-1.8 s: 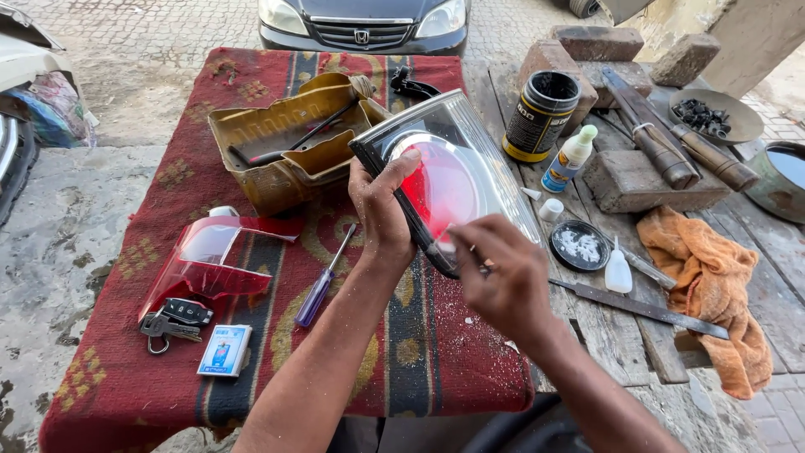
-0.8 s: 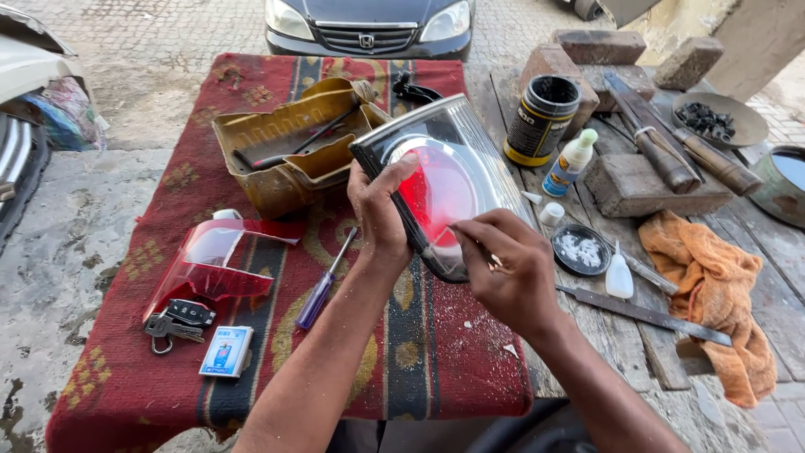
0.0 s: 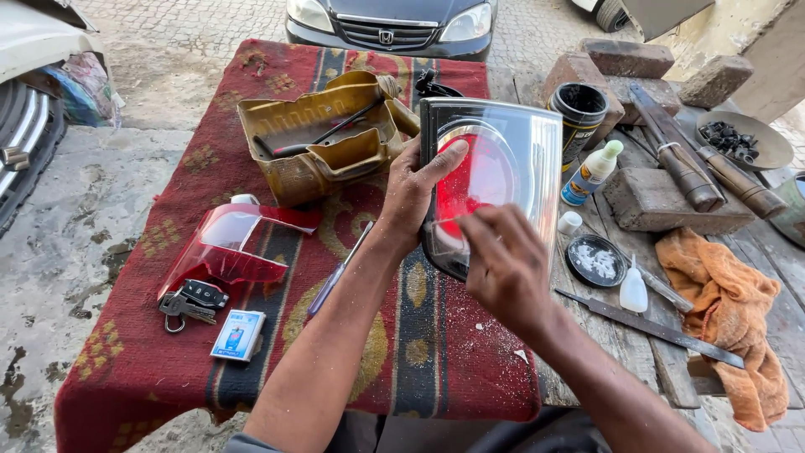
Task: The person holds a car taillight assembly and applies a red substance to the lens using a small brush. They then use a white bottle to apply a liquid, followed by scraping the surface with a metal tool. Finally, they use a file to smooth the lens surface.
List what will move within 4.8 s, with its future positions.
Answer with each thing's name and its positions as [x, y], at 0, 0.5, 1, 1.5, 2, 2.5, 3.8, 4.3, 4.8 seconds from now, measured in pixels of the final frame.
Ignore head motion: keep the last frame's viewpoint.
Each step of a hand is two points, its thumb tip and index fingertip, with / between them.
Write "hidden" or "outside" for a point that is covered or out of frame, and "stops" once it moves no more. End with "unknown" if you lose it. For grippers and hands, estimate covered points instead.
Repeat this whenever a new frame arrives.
small flat metal scraper blade: hidden hidden [490, 260] [492, 255] [504, 250] [492, 261] [505, 269] [491, 239] hidden
left hand: [472, 141]/[462, 143] [464, 138]/[454, 139] [461, 139]/[449, 139] [465, 138]/[453, 142] [460, 137]/[448, 142] [459, 136]/[446, 141] [457, 134]/[445, 144] [457, 137]/[445, 146] [439, 121]/[453, 115]
right hand: [469, 227]/[453, 225] [463, 230]/[451, 228] [466, 231]/[457, 229] [471, 229]/[461, 227] [486, 220]/[479, 214] [474, 237]/[467, 229] [493, 249]/[488, 237] [475, 223]/[468, 215] [474, 220]/[455, 222]

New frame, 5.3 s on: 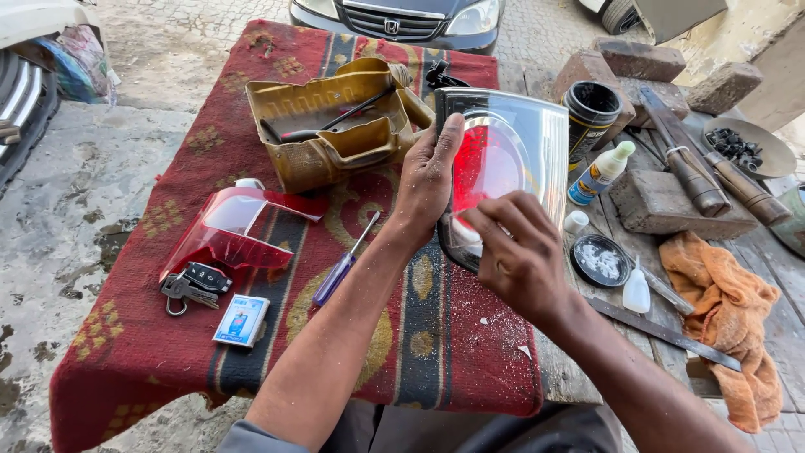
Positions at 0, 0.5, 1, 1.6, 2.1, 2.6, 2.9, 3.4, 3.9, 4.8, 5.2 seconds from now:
red and clear car taillight: [502, 175] [501, 178] [501, 192] [520, 204] [540, 206] [488, 168] [490, 181] [487, 182] [482, 182] [489, 182] [489, 180]
small flat metal scraper blade: hidden hidden [564, 250] [553, 290] [544, 303] [493, 275] [539, 197] [525, 158] [506, 171] [515, 175] [521, 168]
left hand: [459, 119]/[471, 126] [457, 117]/[470, 124] [466, 111]/[478, 117] [485, 175]/[483, 132] [496, 206]/[499, 136] [462, 166]/[461, 98] [486, 185]/[485, 110] [497, 188]/[497, 119] [478, 185]/[487, 118] [482, 188]/[490, 115] [481, 199]/[497, 120]
right hand: [489, 216]/[463, 221] [484, 227]/[461, 230] [563, 224]/[564, 223] [555, 269]/[556, 257] [545, 281]/[545, 270] [489, 267]/[482, 262] [540, 183]/[534, 178] [509, 144]/[512, 138] [494, 159]/[493, 149] [500, 162]/[499, 157] [495, 168]/[495, 165]

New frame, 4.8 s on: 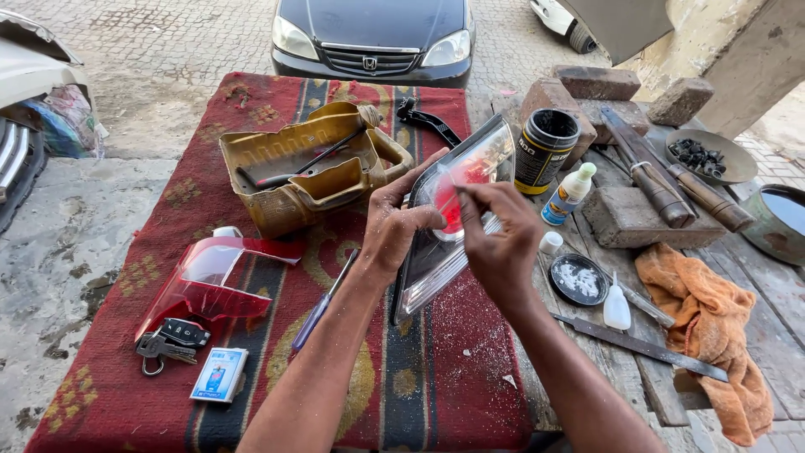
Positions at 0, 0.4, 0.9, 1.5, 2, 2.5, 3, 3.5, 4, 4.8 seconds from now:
small flat metal scraper blade: [478, 208] [482, 202] [487, 194] [493, 184] [499, 186] [506, 182] [502, 185] [500, 186] [496, 187] hidden
left hand: [446, 224]/[448, 153] [447, 234]/[455, 157] [451, 240]/[464, 159] [452, 240]/[468, 159] [451, 244]/[469, 160] [452, 251]/[473, 159] [448, 253]/[469, 166] [443, 251]/[465, 166] [446, 253]/[470, 158] [449, 254]/[473, 157]
right hand: [463, 196]/[460, 191] [457, 203]/[456, 201] [461, 192]/[455, 188] [480, 175]/[473, 170] [484, 170]/[481, 165] [491, 165]/[488, 161] [487, 173]/[483, 168] [487, 171]/[482, 165] [484, 172]/[476, 167] [463, 199]/[455, 195]

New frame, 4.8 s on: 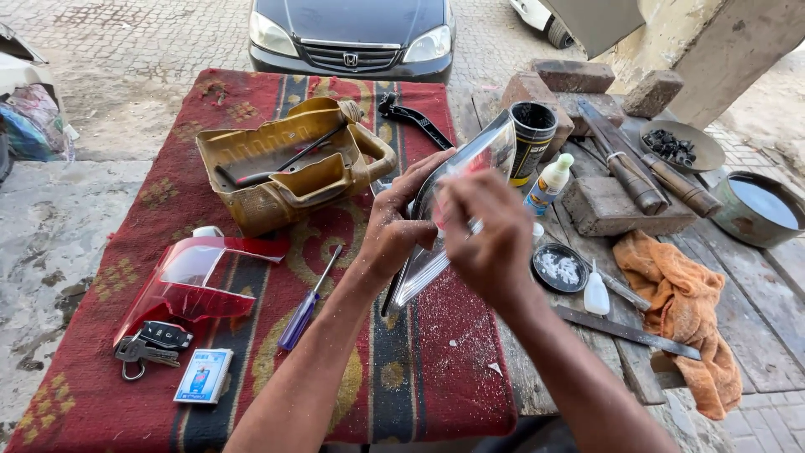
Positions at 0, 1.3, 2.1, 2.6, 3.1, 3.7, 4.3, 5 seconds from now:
small flat metal scraper blade: hidden [475, 190] hidden hidden [437, 310] stops
long flat metal file: [619, 330] [619, 330] [619, 330] [619, 330] [627, 343] [579, 343] [508, 228] [399, 197]
left hand: [432, 245]/[452, 149] [433, 252]/[455, 152] [436, 245]/[455, 150] [434, 233]/[436, 145] [443, 222]/[434, 148] [433, 222]/[430, 146] [433, 220]/[420, 155] [434, 226]/[427, 181]
right hand: [444, 191]/[436, 187] [467, 173]/[458, 168] [439, 193]/[432, 190] [456, 287]/[456, 274] [565, 327]/[551, 310] [646, 359]/[629, 344] [533, 279]/[528, 244] [444, 236]/[431, 203]

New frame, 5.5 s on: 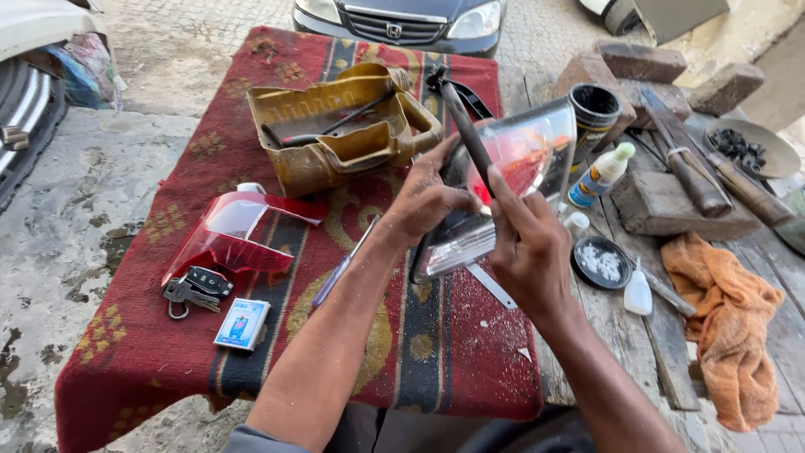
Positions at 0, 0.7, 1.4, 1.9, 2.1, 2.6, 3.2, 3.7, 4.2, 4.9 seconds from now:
long flat metal file: [478, 154] [481, 168] [487, 148] [479, 172] [480, 171] [485, 154] [491, 176] [530, 156] stops
left hand: [494, 205]/[497, 142] [480, 202]/[481, 140] [490, 203]/[491, 138] [483, 206]/[489, 153] [486, 205]/[494, 147] [493, 205]/[497, 132] [490, 204]/[494, 139] [505, 211]/[512, 125] stops
right hand: [500, 207]/[493, 175] [493, 223]/[483, 189] [503, 201]/[491, 168] [496, 229]/[485, 194] [494, 230]/[484, 193] [496, 212]/[491, 175] [502, 231]/[497, 194] [534, 211]/[532, 174] [526, 216]/[522, 178] [529, 204]/[521, 169]

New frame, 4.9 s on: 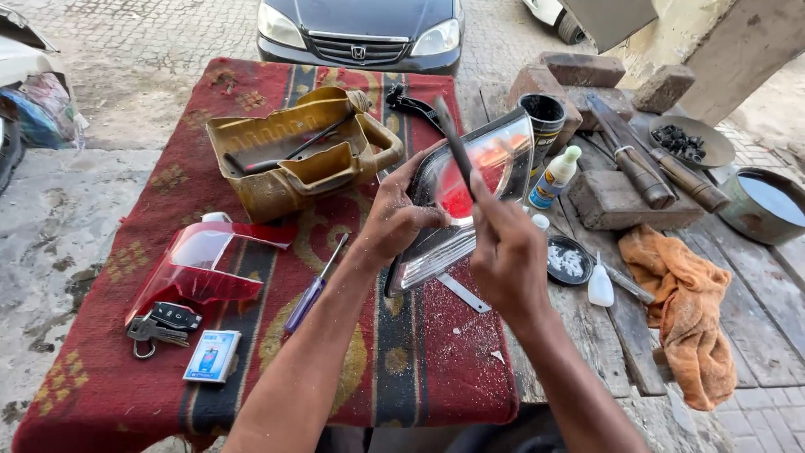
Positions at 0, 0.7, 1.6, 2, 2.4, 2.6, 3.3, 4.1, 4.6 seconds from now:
long flat metal file: [465, 169] [470, 177] [468, 167] [466, 167] [478, 159] [467, 189] [476, 185] [477, 183] [473, 177]
right hand: [483, 212]/[472, 180] [491, 227]/[478, 190] [483, 217]/[477, 182] [479, 219]/[475, 182] [486, 215]/[478, 181] [481, 241]/[474, 207] [486, 235]/[479, 198] [497, 231]/[485, 193] [483, 230]/[476, 191]

